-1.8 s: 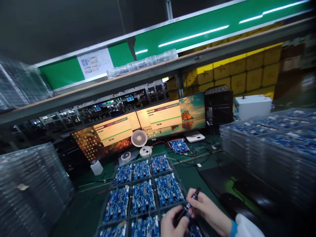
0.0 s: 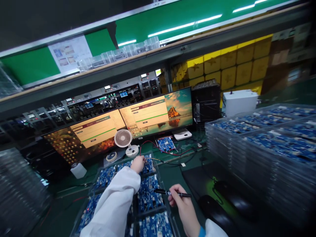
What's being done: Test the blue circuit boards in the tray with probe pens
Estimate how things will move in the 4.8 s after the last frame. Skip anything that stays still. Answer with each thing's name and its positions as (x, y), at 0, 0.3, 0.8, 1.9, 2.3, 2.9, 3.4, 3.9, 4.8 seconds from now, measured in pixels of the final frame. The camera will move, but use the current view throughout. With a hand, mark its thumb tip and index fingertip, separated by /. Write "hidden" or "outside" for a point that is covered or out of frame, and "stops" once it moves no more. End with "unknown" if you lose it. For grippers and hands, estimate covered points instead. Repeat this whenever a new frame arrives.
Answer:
black marker pen: (175, 194) (175, 193) (183, 198) (182, 196) (182, 196) (181, 198) stops
black pen cap: (159, 191) (160, 191) (174, 203) (175, 201) (175, 201) (173, 204) stops
yellow test cable: (155, 160) (156, 158) (164, 176) (162, 184) (163, 180) stops
red and black power lead: (146, 143) (146, 143) (146, 143) (146, 143) (146, 143) (146, 143) (146, 143) (143, 168) (137, 165)
left hand: (143, 162)/(145, 162) (145, 160)/(146, 161) (151, 185)/(153, 185) (151, 195)/(153, 194) (150, 188)/(153, 186) (149, 189)/(151, 187) (150, 192)/(153, 190) (142, 197)/(139, 186) (134, 180)/(137, 179)
right hand: (171, 187)/(170, 194) (170, 187)/(171, 193) (185, 185)/(183, 186) (186, 184)/(178, 173) (186, 183)/(179, 173) (183, 184)/(176, 174) (183, 185)/(177, 178) (183, 184)/(180, 184) (182, 184)/(179, 183)

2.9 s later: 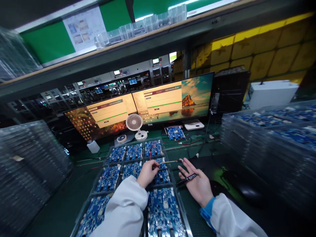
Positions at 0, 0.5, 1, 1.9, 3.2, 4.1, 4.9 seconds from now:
left hand: (157, 169)/(159, 167) (158, 171)/(160, 169) (150, 174)/(147, 165) (143, 160)/(146, 159) (144, 158)/(147, 159) (145, 160)/(146, 155) (104, 168)/(106, 165)
right hand: (192, 168)/(186, 159) (191, 169)/(186, 162) (191, 168)/(188, 167) stops

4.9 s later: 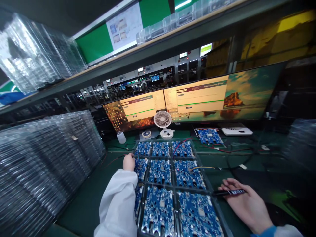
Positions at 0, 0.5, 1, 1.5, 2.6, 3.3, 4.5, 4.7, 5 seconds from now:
red and black power lead: (118, 158) (118, 158) (118, 158) (118, 158) (118, 158) (129, 155) (137, 155) stops
thin pale test cable: (123, 150) (123, 149) (125, 152) (143, 156) (150, 158) (153, 158) stops
left hand: (132, 158)/(134, 156) (132, 157)/(134, 157) (140, 164)/(139, 166) (155, 163)/(156, 163) (161, 170)/(164, 170) (134, 155)/(134, 152) (150, 159)/(151, 157) stops

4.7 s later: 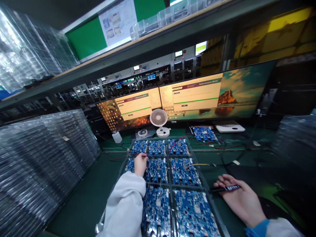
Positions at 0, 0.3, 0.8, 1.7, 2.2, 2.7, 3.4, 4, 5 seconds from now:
black marker pen: (227, 189) (227, 189) (227, 189) (236, 186) outside outside (315, 219) outside (207, 184)
black pen cap: (216, 190) (216, 190) (216, 190) (222, 186) (293, 174) (293, 181) (293, 188) (309, 183) (203, 166)
left hand: (146, 158)/(147, 156) (146, 158)/(147, 156) (147, 159)/(147, 157) (139, 162)/(138, 158) (200, 196)/(197, 179) (196, 196)/(189, 180) (196, 195)/(190, 180) (195, 193)/(190, 179) (190, 189)/(185, 175)
right hand: (230, 179)/(227, 176) (231, 179)/(228, 176) (230, 180)/(227, 176) (243, 177)/(235, 175) (314, 185)/(303, 184) unknown

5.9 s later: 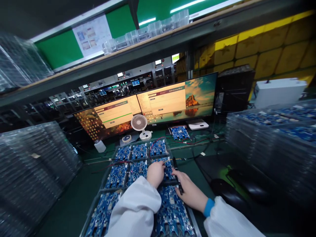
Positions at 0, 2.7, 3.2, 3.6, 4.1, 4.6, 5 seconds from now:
black marker pen: (178, 178) hidden hidden hidden (224, 192) stops
black pen cap: (175, 163) hidden hidden hidden (212, 171) stops
left hand: (163, 166)/(165, 168) (147, 175)/(151, 173) (147, 176)/(150, 173) (138, 172)/(138, 168) (139, 170)/(140, 171) stops

